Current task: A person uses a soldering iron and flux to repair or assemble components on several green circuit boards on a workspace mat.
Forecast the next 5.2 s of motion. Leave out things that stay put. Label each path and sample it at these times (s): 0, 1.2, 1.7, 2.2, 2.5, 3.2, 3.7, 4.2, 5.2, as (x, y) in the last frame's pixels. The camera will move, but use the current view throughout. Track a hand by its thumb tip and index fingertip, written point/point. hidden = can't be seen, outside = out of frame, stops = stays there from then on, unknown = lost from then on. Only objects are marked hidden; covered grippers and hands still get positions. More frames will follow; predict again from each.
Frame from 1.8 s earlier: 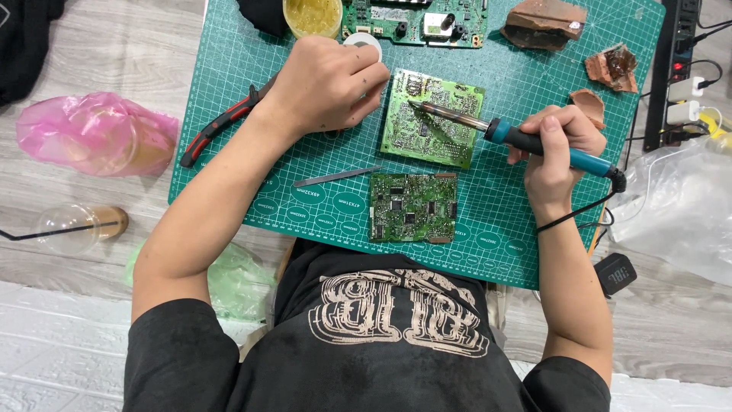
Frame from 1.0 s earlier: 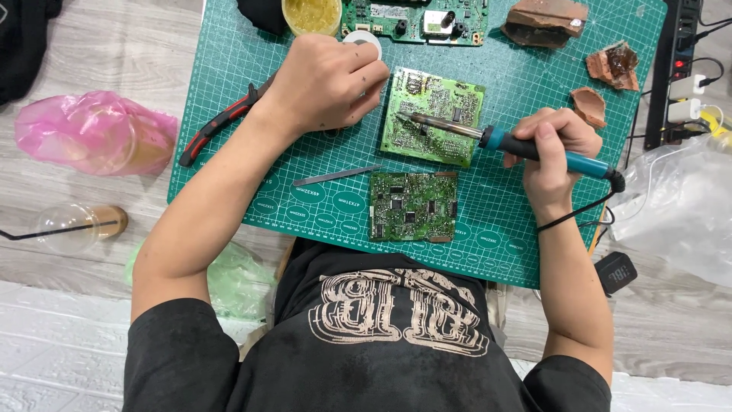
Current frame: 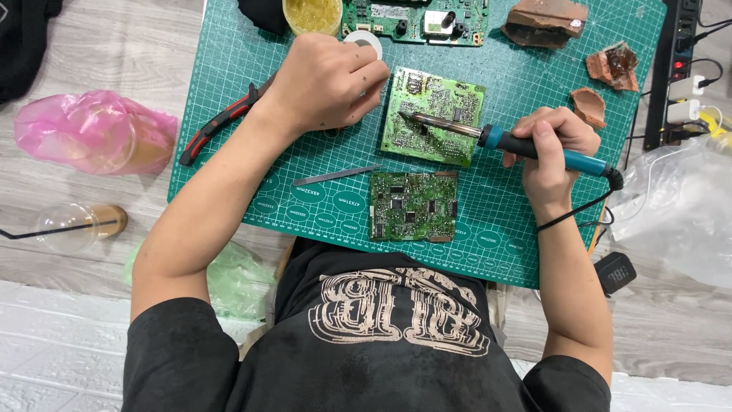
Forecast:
left hand: (380, 70)/(374, 74) (376, 98)/(371, 98) (376, 99)/(373, 99) (375, 99)/(372, 99) (376, 97)/(371, 98) (374, 92)/(365, 93) (372, 92)/(365, 91) (375, 97)/(369, 98) (377, 98)/(371, 99)
right hand: (537, 125)/(528, 137) (537, 126)/(528, 137) (540, 126)/(529, 137) (537, 127)/(528, 137) (539, 125)/(528, 136) (524, 140)/(520, 147) (528, 141)/(522, 147) stops

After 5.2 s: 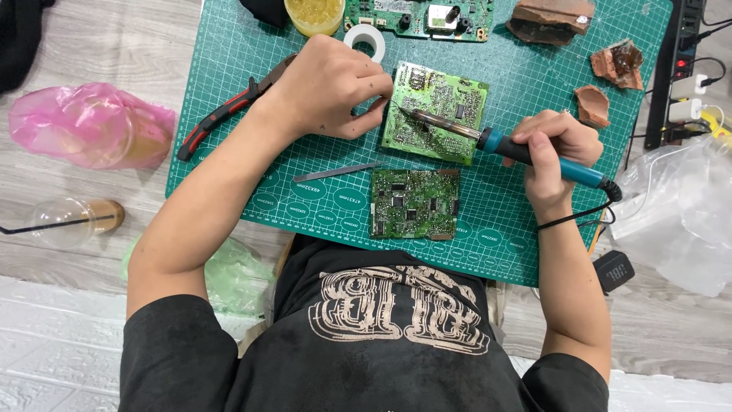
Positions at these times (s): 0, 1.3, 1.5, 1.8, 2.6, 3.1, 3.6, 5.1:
teal and black soldering iron: (506, 147) (504, 147) (504, 146) (504, 146) (526, 133) (537, 132) (523, 145) (502, 151)
left hand: (379, 94)/(373, 95) (376, 93)/(371, 94) (375, 95)/(372, 95) (376, 93)/(372, 93) (374, 93)/(368, 91) (375, 94)/(367, 92) (370, 99)/(363, 95) (371, 109)/(368, 105)
right hand: (533, 135)/(526, 142) (531, 135)/(524, 141) (532, 135)/(525, 142) (531, 134)/(524, 141) (583, 106)/(550, 128) (595, 104)/(563, 128) (554, 133)/(551, 128) (527, 143)/(521, 141)

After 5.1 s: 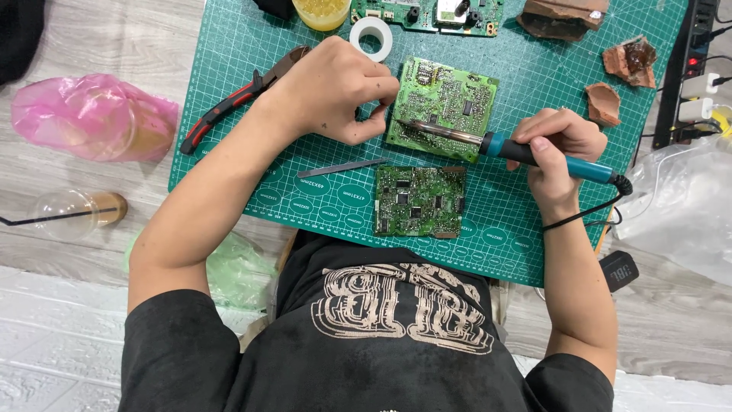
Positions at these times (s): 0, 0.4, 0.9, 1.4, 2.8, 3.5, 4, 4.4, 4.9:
teal and black soldering iron: (509, 149) (512, 150) (511, 149) (512, 149) (511, 148) (516, 152) (524, 151) (544, 145) (542, 146)
left hand: (376, 105)/(373, 100) (377, 104)/(373, 101) (378, 103)/(374, 100) (377, 103)/(373, 100) (377, 105)/(372, 102) (377, 104)/(372, 101) (380, 48)/(402, 35) (373, 26)/(395, 24) (385, 30)/(391, 27)
right hand: (535, 142)/(529, 139) (537, 143)/(531, 141) (537, 142)/(531, 140) (539, 141)/(532, 140) (539, 140)/(532, 138) (544, 143)/(537, 141) (554, 143)/(547, 143) (580, 137)/(574, 137) (576, 135)/(568, 137)

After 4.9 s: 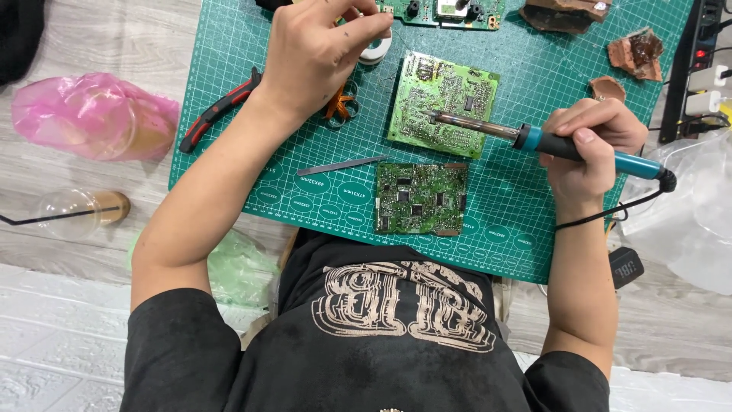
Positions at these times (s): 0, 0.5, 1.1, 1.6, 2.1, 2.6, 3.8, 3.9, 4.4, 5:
teal and black soldering iron: (546, 142) (549, 142) (584, 131) (573, 143) (565, 145) stops
left hand: (383, 26)/(389, 22) (396, 41)/(388, 46) (404, 83)/(400, 85) (417, 108)/(415, 107) (419, 114)/(420, 111) (417, 114)/(421, 111) (418, 116)/(420, 112) (418, 118)/(420, 114) (418, 115)/(421, 113) (416, 111)/(414, 108)
right hand: (580, 130)/(572, 133) (605, 115)/(576, 137) (667, 113)/(618, 130) (637, 109)/(603, 134) (624, 112)/(587, 136) (620, 113)/(582, 136) (619, 115)/(582, 138) (621, 116)/(583, 137) (619, 116)/(582, 138) (628, 113)/(587, 135)

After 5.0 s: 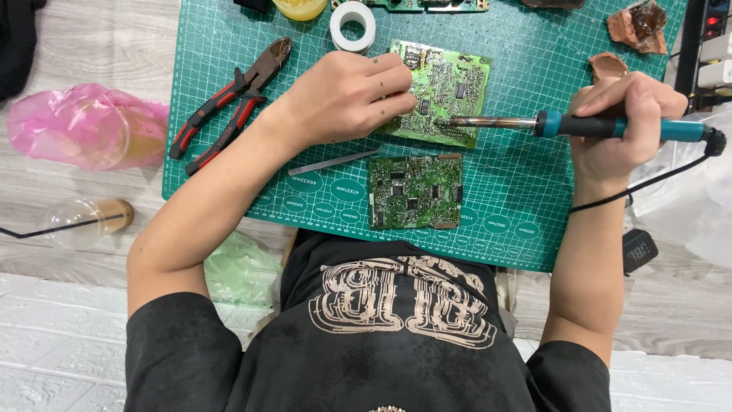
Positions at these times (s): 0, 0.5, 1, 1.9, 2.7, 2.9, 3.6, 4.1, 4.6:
teal and black soldering iron: (568, 125) (576, 118) (583, 115) (580, 115) (576, 117) stops
thin solder wire: (424, 114) (427, 105) (425, 95) (423, 76) (434, 93) stops
left hand: (401, 99)/(398, 96) (401, 96)/(401, 93) (401, 83)/(399, 82) (394, 58)/(396, 60) (409, 80)/(414, 78) stops
right hand: (638, 86)/(594, 113) (647, 80)/(605, 110) (664, 81)/(616, 109) (660, 79)/(611, 108) (653, 79)/(607, 107) (646, 80)/(601, 109) stops

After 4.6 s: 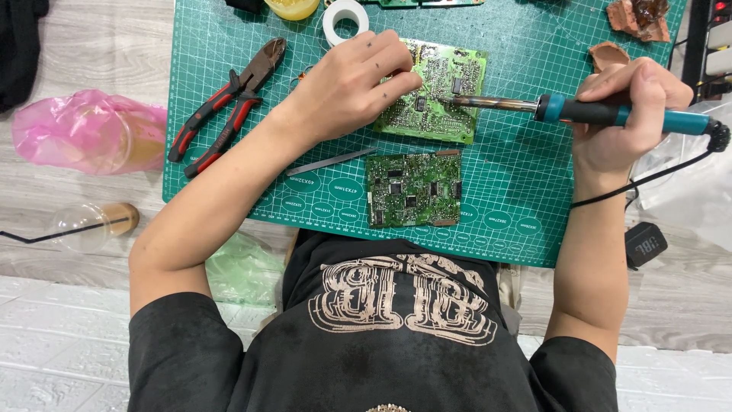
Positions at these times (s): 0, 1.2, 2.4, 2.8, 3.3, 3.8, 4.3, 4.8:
thin solder wire: (431, 90) (430, 84) (432, 88) (432, 87) (427, 77) (427, 75) (417, 70) (412, 68)
left hand: (408, 79)/(408, 77) (408, 74)/(409, 71) (410, 75)/(410, 73) (409, 74)/(409, 72) (403, 64)/(403, 65) (403, 61)/(402, 64) (404, 50)/(388, 57) (392, 51)/(384, 60)
right hand: (645, 71)/(597, 103) (659, 72)/(610, 99) (647, 69)/(597, 101) (647, 70)/(600, 102) (647, 69)/(595, 101) (658, 70)/(607, 98) (669, 72)/(614, 97) (637, 71)/(589, 92)

